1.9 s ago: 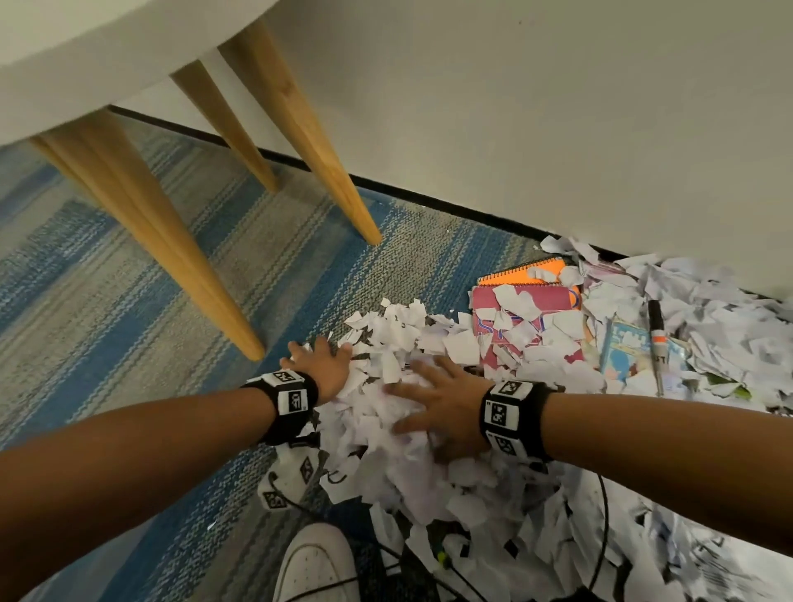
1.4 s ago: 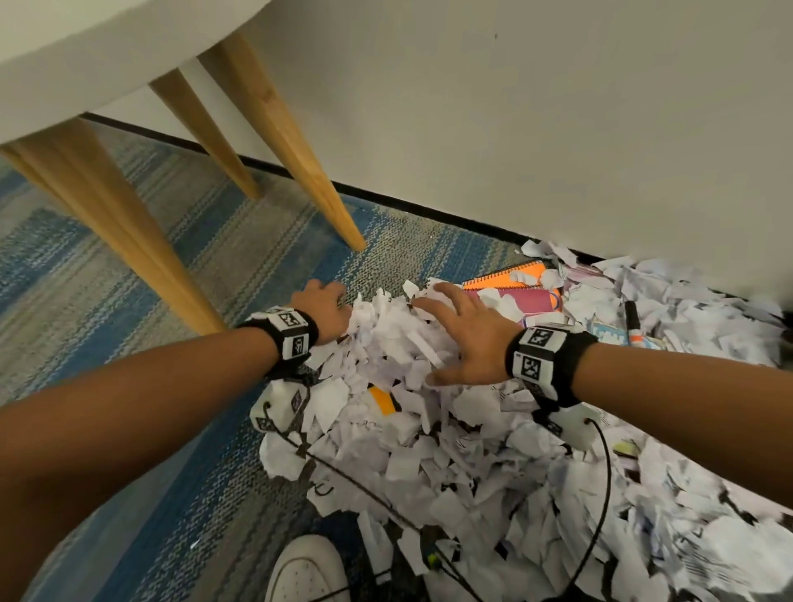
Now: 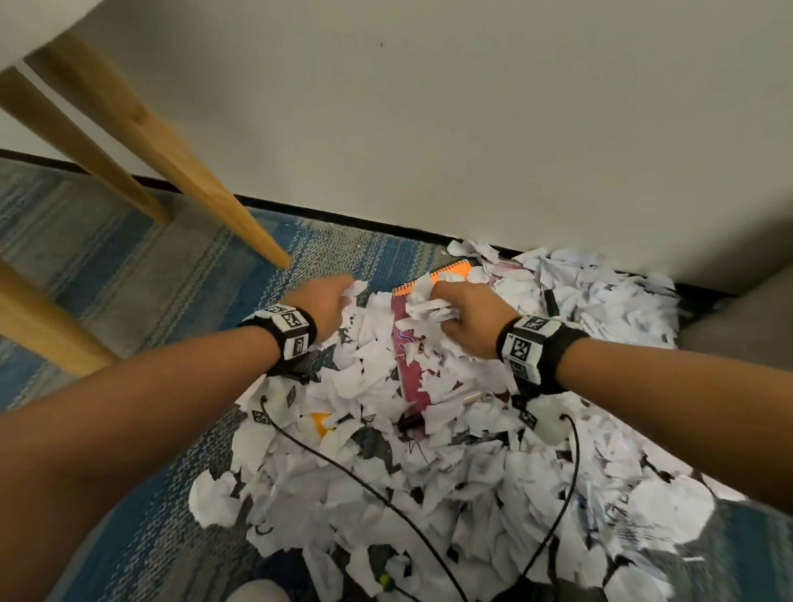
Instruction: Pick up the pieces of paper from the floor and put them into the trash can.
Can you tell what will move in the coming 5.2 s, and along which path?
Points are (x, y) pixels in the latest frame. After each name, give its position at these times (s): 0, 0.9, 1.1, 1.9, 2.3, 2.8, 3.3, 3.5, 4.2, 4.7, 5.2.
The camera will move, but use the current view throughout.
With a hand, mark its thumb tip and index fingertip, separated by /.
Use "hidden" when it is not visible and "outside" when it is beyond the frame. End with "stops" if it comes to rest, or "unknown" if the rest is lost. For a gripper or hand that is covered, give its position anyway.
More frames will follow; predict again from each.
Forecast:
pile of torn white paper: (428, 428) (492, 455) (496, 451) (538, 428) stops
large handful of paper scraps: (428, 308) (606, 340) (639, 321) (644, 301) (663, 268) outside outside outside outside outside outside
small handful of paper scraps: (353, 294) (490, 353) (494, 332) (491, 325) (507, 259) outside outside outside outside outside outside
left hand: (344, 297)/(349, 286) (497, 363)/(498, 336) (477, 336)/(490, 323) (476, 332)/(493, 321) (512, 255)/(513, 249) outside outside outside outside outside outside
right hand: (448, 322)/(435, 311) (617, 357)/(607, 341) (655, 350)/(649, 330) (623, 320)/(638, 320) (668, 283)/(662, 275) outside outside outside outside outside outside

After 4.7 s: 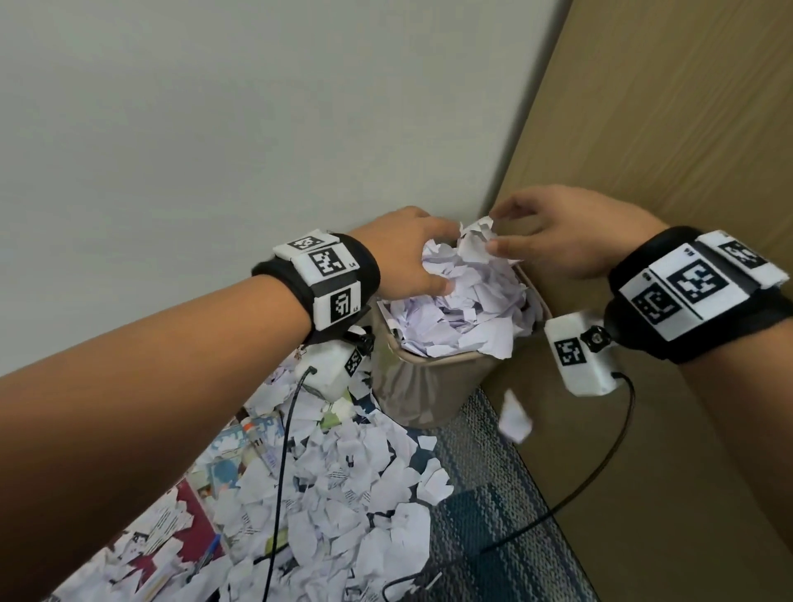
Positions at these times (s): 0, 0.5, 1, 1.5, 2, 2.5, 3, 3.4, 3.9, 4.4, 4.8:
pile of torn white paper: (328, 496) (328, 496) (328, 496) (328, 496) (328, 496) (286, 543) (261, 584) outside (239, 549) (234, 528) (226, 533)
large handful of paper scraps: (477, 267) (473, 271) (474, 281) (472, 279) (456, 287) hidden hidden hidden hidden hidden hidden
small handful of paper scraps: (444, 267) (424, 279) (431, 288) (445, 290) (412, 288) hidden hidden hidden hidden hidden hidden
magenta steno notebook: (180, 528) (180, 528) (180, 528) (180, 528) (180, 528) (141, 497) (70, 526) (26, 555) (26, 555) (35, 530) (57, 510)
left hand: (451, 281)/(459, 228) (450, 328)/(450, 288) (431, 344)/(421, 340) (455, 322)/(457, 257) (321, 302)/(320, 307) (157, 482)/(145, 430) (166, 556)/(175, 498) outside outside (68, 571)/(115, 547) outside/(121, 527)
right hand: (482, 242)/(491, 213) (450, 326)/(453, 304) (447, 331)/(452, 331) (477, 290)/(465, 263) (395, 468)/(407, 466) (338, 492)/(395, 449) (280, 522)/(288, 442) outside/(223, 555) (293, 592)/(234, 582) outside/(247, 519) (337, 566)/(277, 530)

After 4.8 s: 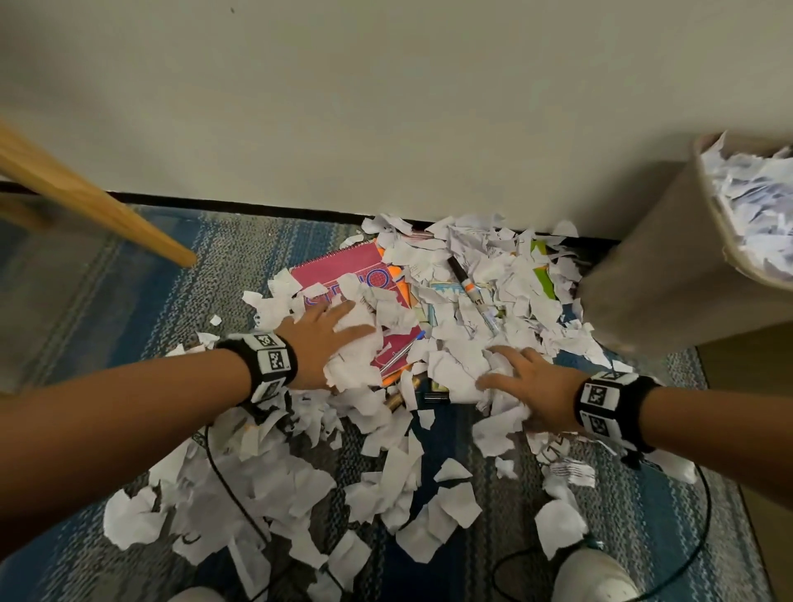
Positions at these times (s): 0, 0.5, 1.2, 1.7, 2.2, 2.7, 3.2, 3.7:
pile of torn white paper: (409, 366) (403, 368) (416, 372) (425, 373) (423, 376) (423, 388) (434, 393) (434, 393)
bunch of crumpled paper scraps: hidden (488, 335) (436, 344) (443, 354) (444, 302) (467, 281) (463, 244) (456, 245)
left hand: (334, 384)/(368, 325) (311, 307)/(341, 297) (391, 319)/(405, 282) (410, 305)/(404, 297) (383, 296)/(424, 266) (404, 294)/(408, 279) (419, 282)/(434, 257) (422, 264)/(431, 247)
right hand: (523, 428)/(477, 380) (481, 350)/(474, 340) (415, 410)/(412, 354) (447, 368)/(438, 353) (460, 347)/(433, 301) (466, 292)/(464, 285) (457, 266)/(479, 226) (468, 259)/(470, 241)

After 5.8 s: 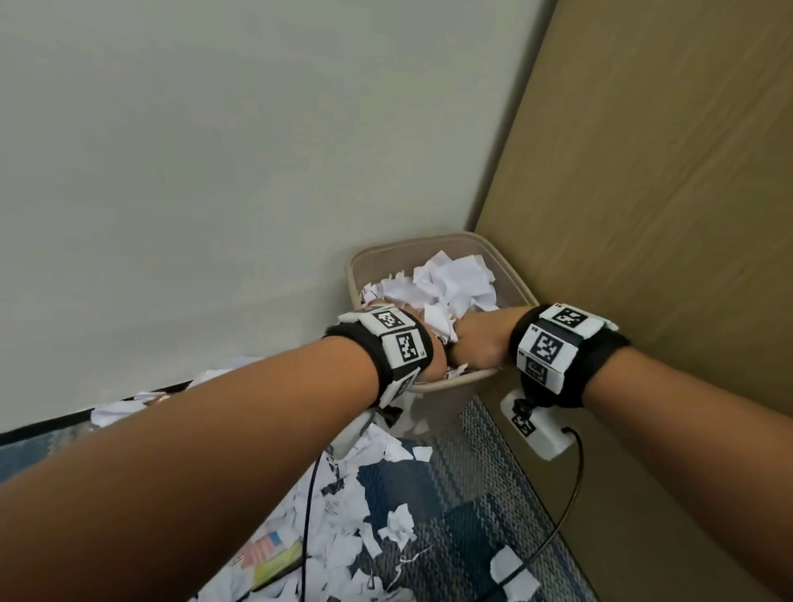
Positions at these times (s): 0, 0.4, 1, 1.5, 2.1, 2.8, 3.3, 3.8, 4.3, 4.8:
bunch of crumpled paper scraps: (440, 298) (440, 282) (464, 275) (440, 294) (457, 287) (436, 294) (442, 291) stops
handful of white paper scraps: hidden hidden hidden hidden hidden hidden hidden hidden (507, 567) (467, 551)
right hand: (453, 348)/(461, 346) (446, 339)/(448, 328) (499, 267)/(470, 231) (511, 349)/(502, 306) (503, 312)/(497, 291) (432, 316)/(451, 285) (438, 311)/(461, 285) (467, 343)/(480, 347) (504, 597)/(515, 510) (460, 539)/(465, 535)

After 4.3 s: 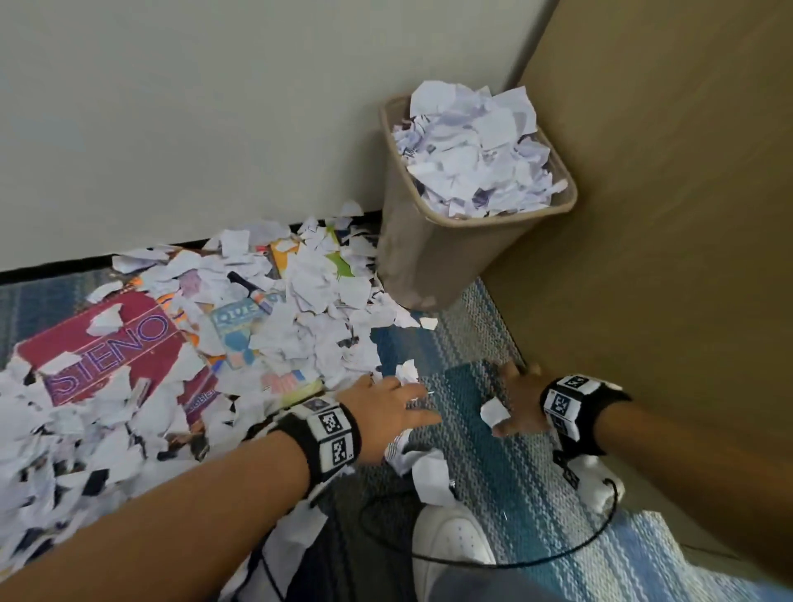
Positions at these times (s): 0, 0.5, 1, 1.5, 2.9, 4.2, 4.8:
pile of torn white paper: (254, 366) (254, 366) (203, 362) (200, 345) (187, 377) (228, 366) (206, 390)
handful of white paper scraps: (494, 411) (463, 397) (409, 369) (371, 326) (354, 322) (367, 321) (350, 327)
left hand: (384, 440)/(436, 416) (343, 385)/(359, 387) (322, 379)/(299, 360) (264, 355)/(266, 349) (239, 350)/(263, 322) (281, 342)/(299, 321) (236, 344)/(256, 334)
right hand: (490, 428)/(505, 372) (458, 389)/(463, 385) (398, 380)/(407, 360) (391, 334)/(380, 340) (356, 322)/(348, 310) (362, 350)/(364, 321) (341, 328)/(362, 338)

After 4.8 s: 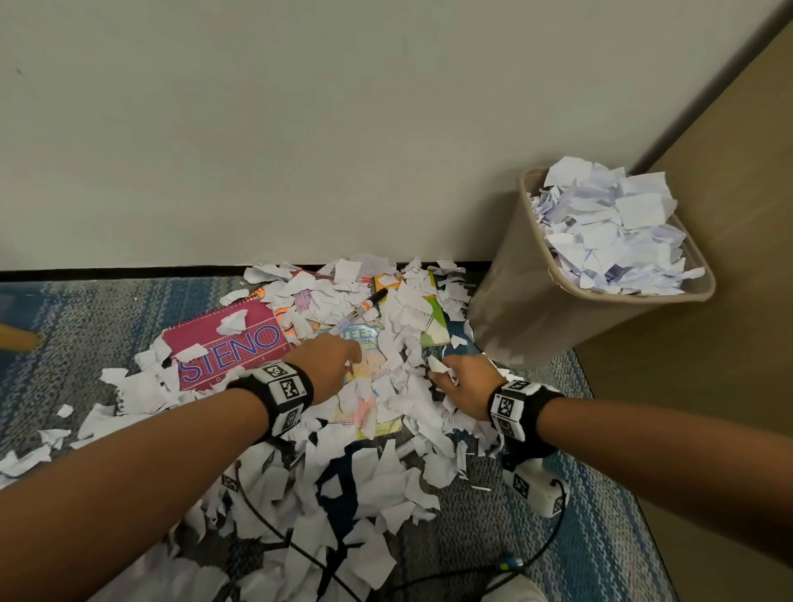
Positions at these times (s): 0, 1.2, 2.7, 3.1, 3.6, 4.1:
pile of torn white paper: (365, 416) (303, 453) (161, 502) (137, 522) (123, 539) (119, 547)
handful of white paper scraps: (441, 370) (392, 381) (223, 447) (114, 410) (103, 425) (76, 462)
left hand: (339, 366)/(355, 360) (287, 372)/(315, 352) (69, 389)/(102, 379) (18, 463)/(2, 447) (33, 561)/(62, 479) (15, 497)/(40, 461)
right hand: (433, 370)/(451, 383) (396, 390)/(380, 372) (213, 461)/(229, 455) (117, 421)/(119, 411) (129, 424)/(89, 400) (140, 512)/(77, 480)

